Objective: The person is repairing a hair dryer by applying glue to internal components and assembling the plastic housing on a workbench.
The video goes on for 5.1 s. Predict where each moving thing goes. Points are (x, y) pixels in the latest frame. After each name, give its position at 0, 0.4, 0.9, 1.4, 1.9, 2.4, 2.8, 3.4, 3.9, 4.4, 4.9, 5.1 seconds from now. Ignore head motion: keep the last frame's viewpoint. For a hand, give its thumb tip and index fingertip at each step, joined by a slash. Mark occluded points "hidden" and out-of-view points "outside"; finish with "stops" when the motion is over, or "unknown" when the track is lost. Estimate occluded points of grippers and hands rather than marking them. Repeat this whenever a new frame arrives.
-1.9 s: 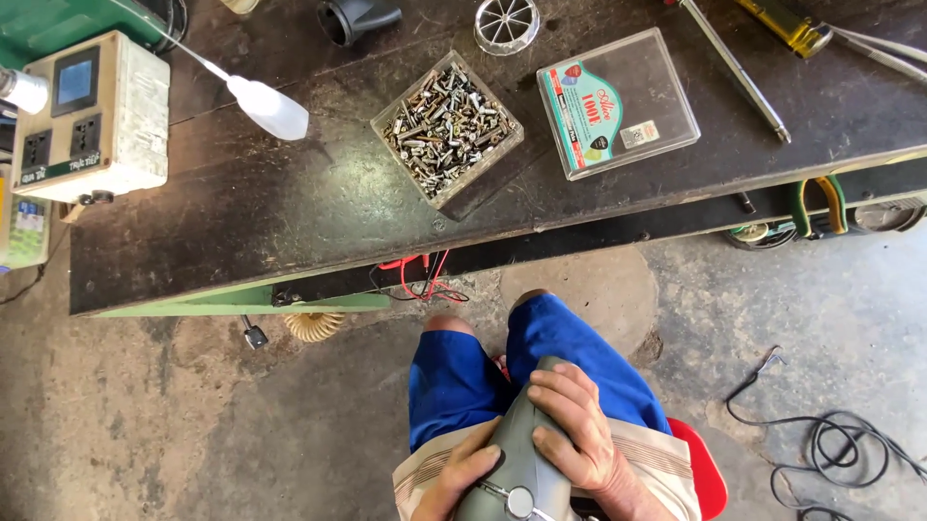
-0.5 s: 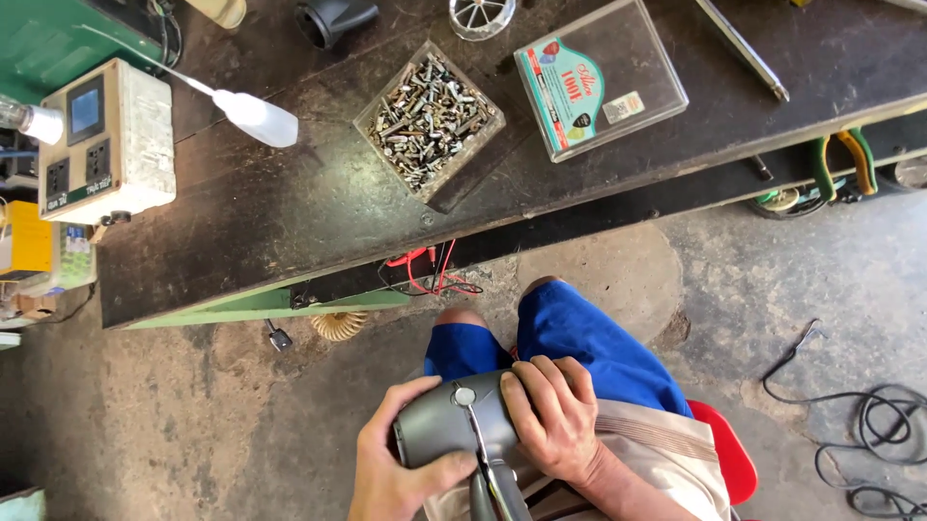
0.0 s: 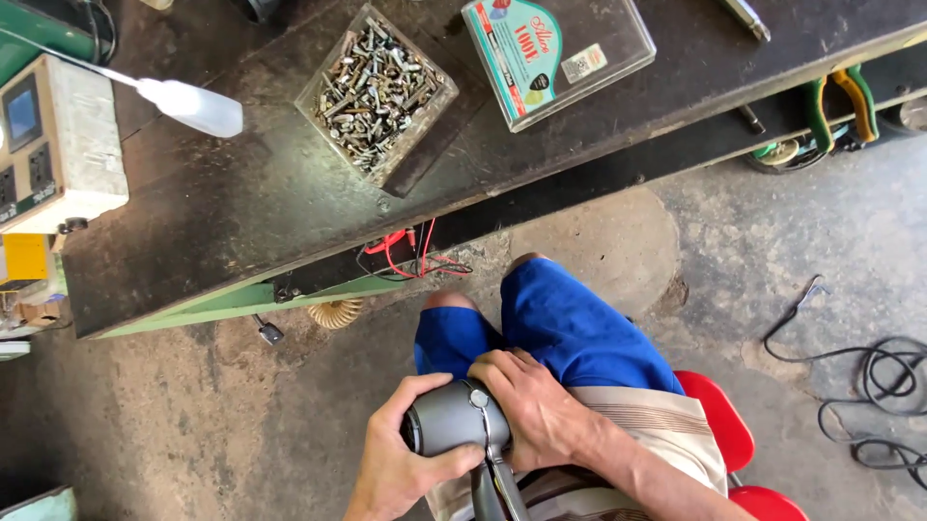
gray hair dryer: (475, 427) (468, 418) (468, 421) (467, 424) (466, 425) (463, 425) (466, 428) (461, 426) (458, 405) (486, 347) (511, 331) (522, 329)
left hand: (476, 447)/(454, 381) (470, 438)/(451, 369) (471, 441)/(452, 374) (477, 452)/(454, 372) (477, 454)/(452, 374) (474, 447)/(455, 370) (481, 446)/(457, 370) (477, 437)/(457, 365) (458, 421)/(439, 358) (469, 370)/(441, 293) (523, 373)/(470, 269) (533, 364)/(487, 269)
right hand: (490, 449)/(469, 373) (482, 442)/(462, 366) (476, 445)/(462, 367) (472, 449)/(463, 370) (469, 452)/(465, 379) (479, 454)/(459, 375) (481, 456)/(463, 379) (475, 447)/(461, 375) (474, 442)/(447, 353) (489, 380)/(467, 310) (524, 336)/(486, 269) (539, 330)/(503, 259)

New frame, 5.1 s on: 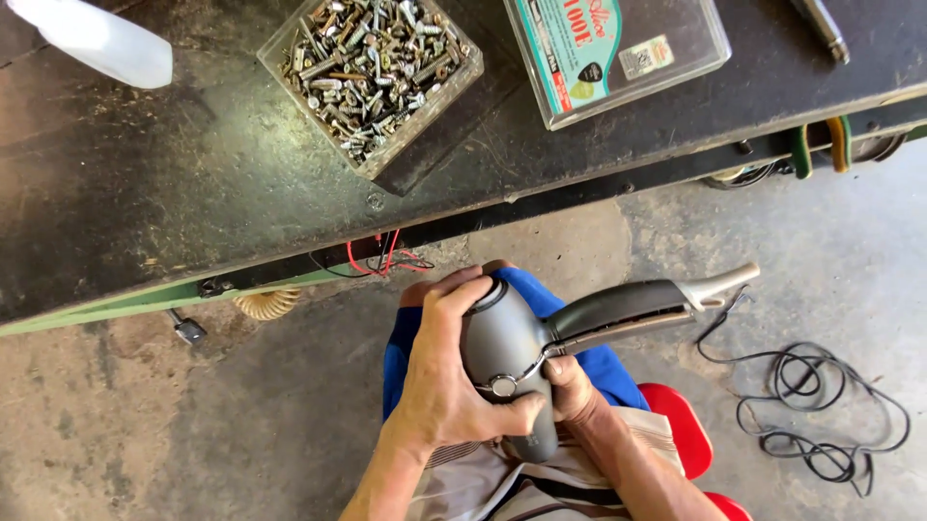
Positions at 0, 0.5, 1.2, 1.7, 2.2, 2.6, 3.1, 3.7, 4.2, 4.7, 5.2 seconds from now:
gray hair dryer: (521, 355) (529, 348) (529, 342) (516, 350) (493, 360) (533, 383) (600, 408) (577, 400) (576, 400) stops
left hand: (530, 392)/(485, 283) (538, 382)/(500, 288) (538, 364)/(501, 280) (543, 393)/(473, 286) (512, 398)/(453, 291) (539, 432)/(527, 310) (586, 453)/(616, 326) (596, 429)/(555, 337) (590, 429)/(558, 338) (589, 432)/(560, 343) (588, 438)/(561, 344)
right hand: (549, 361)/(497, 270) (577, 341)/(520, 291) (566, 335)/(508, 280) (554, 350)/(514, 294) (516, 366)/(507, 299) (690, 492)/(672, 441) (580, 386)/(558, 329) (570, 382)/(560, 345) (562, 358)/(563, 345) (563, 352)/(564, 344) (557, 359)/(556, 349)

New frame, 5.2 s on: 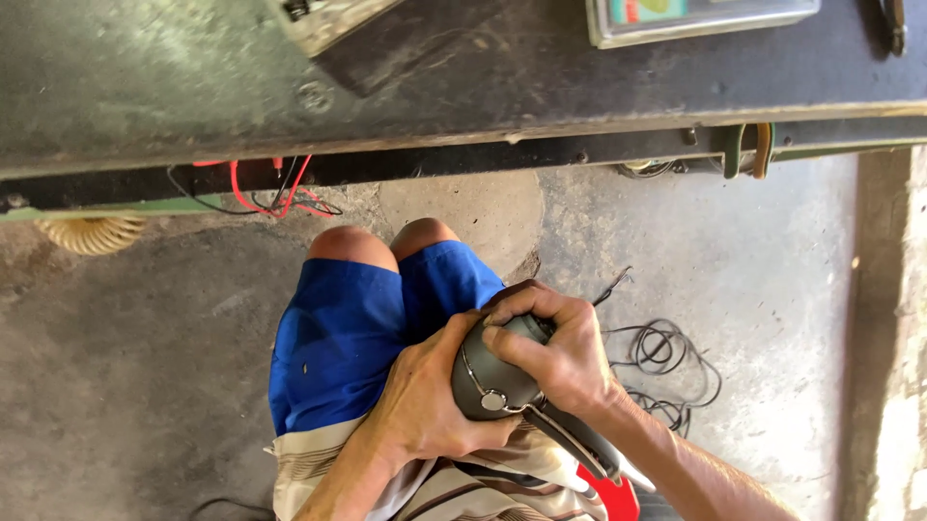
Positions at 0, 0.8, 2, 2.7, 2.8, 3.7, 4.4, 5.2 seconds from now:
gray hair dryer: (500, 384) (518, 397) (495, 382) (505, 394) stops
left hand: (514, 421)/(494, 319) (508, 434)/(476, 326) (508, 419)/(471, 330) (510, 427)/(480, 329) (511, 427)/(480, 329) (510, 427)/(480, 328) (509, 423)/(484, 332) (512, 431)/(489, 330)
right hand: (492, 337)/(492, 326) (519, 373)/(494, 335) (490, 341)/(481, 332) (502, 350)/(492, 345) (501, 351)/(491, 346) (503, 353)/(493, 346) (498, 344)/(487, 336) (505, 357)/(498, 345)

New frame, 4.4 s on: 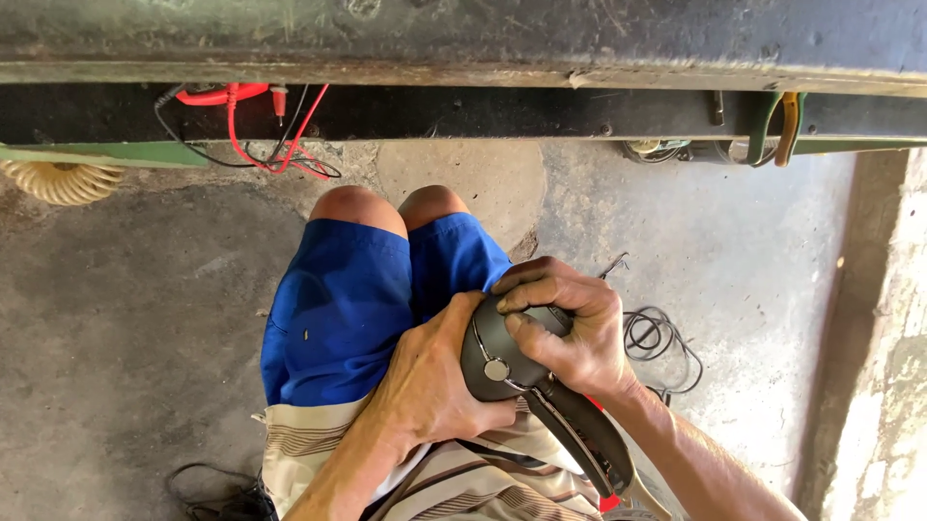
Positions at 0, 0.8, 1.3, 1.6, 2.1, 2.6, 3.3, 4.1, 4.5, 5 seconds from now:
gray hair dryer: (510, 366) (512, 368) (518, 374) (513, 372) (509, 348) (507, 335) (526, 339) (513, 333) stops
left hand: (513, 400)/(491, 307) (516, 408)/(497, 305) (520, 417)/(522, 293) (512, 419)/(522, 290) (519, 391)/(490, 268) (519, 380)/(484, 251) (514, 372)/(470, 238) (507, 371)/(460, 239) (512, 371)/(465, 242) (520, 373)/(478, 249)
right hand: (511, 320)/(500, 311) (518, 333)/(510, 321) (546, 347)/(524, 309) (595, 295)/(553, 218) (640, 431)/(602, 379) (664, 491)/(665, 423) (667, 493)/(664, 460) (658, 486)/(658, 456) (634, 500)/(659, 473) (612, 421)/(644, 398)

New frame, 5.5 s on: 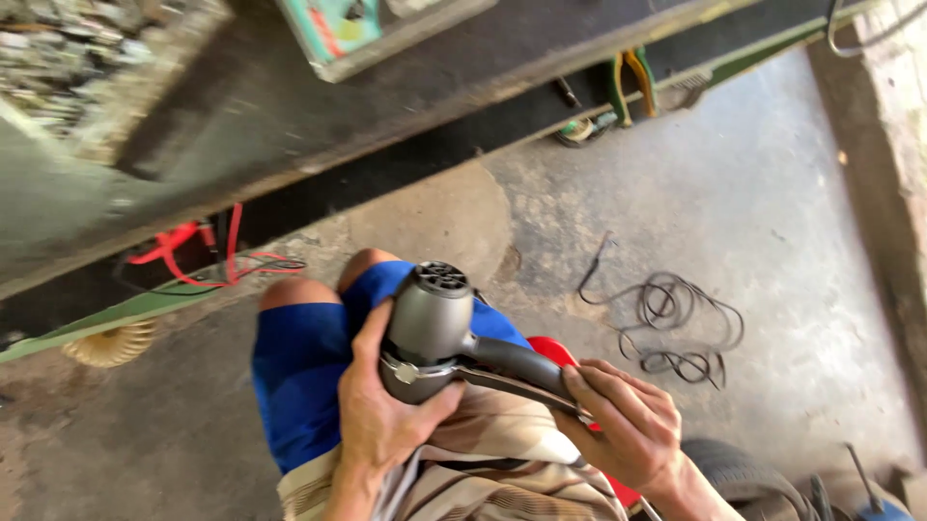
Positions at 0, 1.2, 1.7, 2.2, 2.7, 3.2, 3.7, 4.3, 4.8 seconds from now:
gray hair dryer: (437, 355) (471, 399) (467, 405) (464, 411) (530, 405) (517, 385) (516, 389) (516, 383) (512, 374)
left hand: (460, 382)/(388, 300) (487, 439)/(438, 340) (490, 448)/(444, 352) (483, 447)/(440, 354) (489, 396)/(494, 374) (541, 451)/(501, 370) (531, 456)/(521, 351) (531, 448)/(524, 348) (534, 438)/(508, 334)
right hand: (553, 396)/(568, 376) (479, 404)/(469, 339) (481, 419)/(474, 350) (476, 426)/(468, 344) (555, 475)/(568, 387) (526, 445)/(544, 363) (525, 447)/(543, 373) (527, 438)/(540, 366) (520, 428)/(533, 360)

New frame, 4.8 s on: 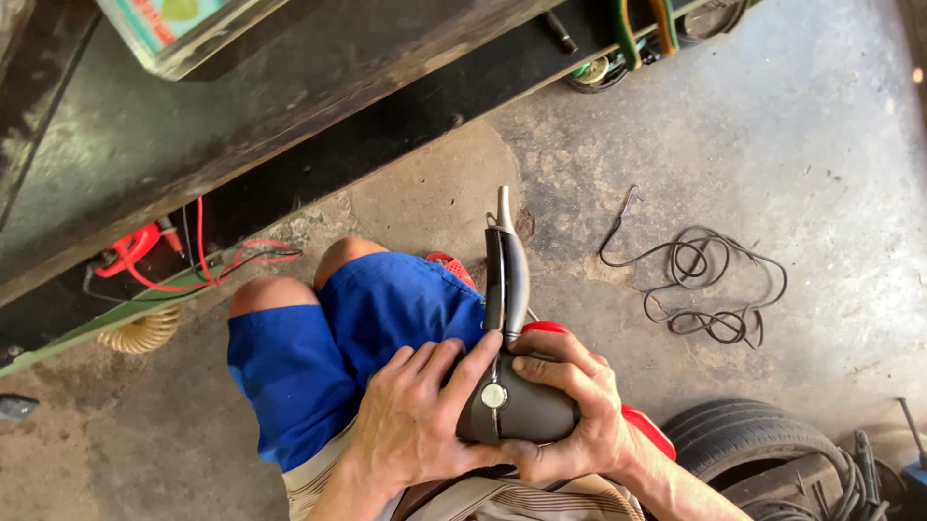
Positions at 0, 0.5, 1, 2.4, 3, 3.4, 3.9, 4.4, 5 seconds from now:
gray hair dryer: (500, 381) (481, 392) (472, 384) (441, 447) (451, 414) (427, 415) (441, 417) (428, 441) (418, 456)
left hand: (527, 449)/(496, 335) (528, 452)/(460, 355) (510, 452)/(448, 356) (506, 519)/(441, 393) (481, 493)/(432, 324) (398, 320)/(467, 380) (464, 472)/(400, 333) (467, 471)/(397, 370) (456, 471)/(378, 390)
right hand: (508, 442)/(522, 366) (526, 422)/(508, 375) (511, 414)/(503, 360) (414, 484)/(430, 422) (501, 351)/(458, 338) (447, 450)/(419, 293) (492, 446)/(431, 320) (485, 437)/(412, 347) (483, 427)/(399, 367)

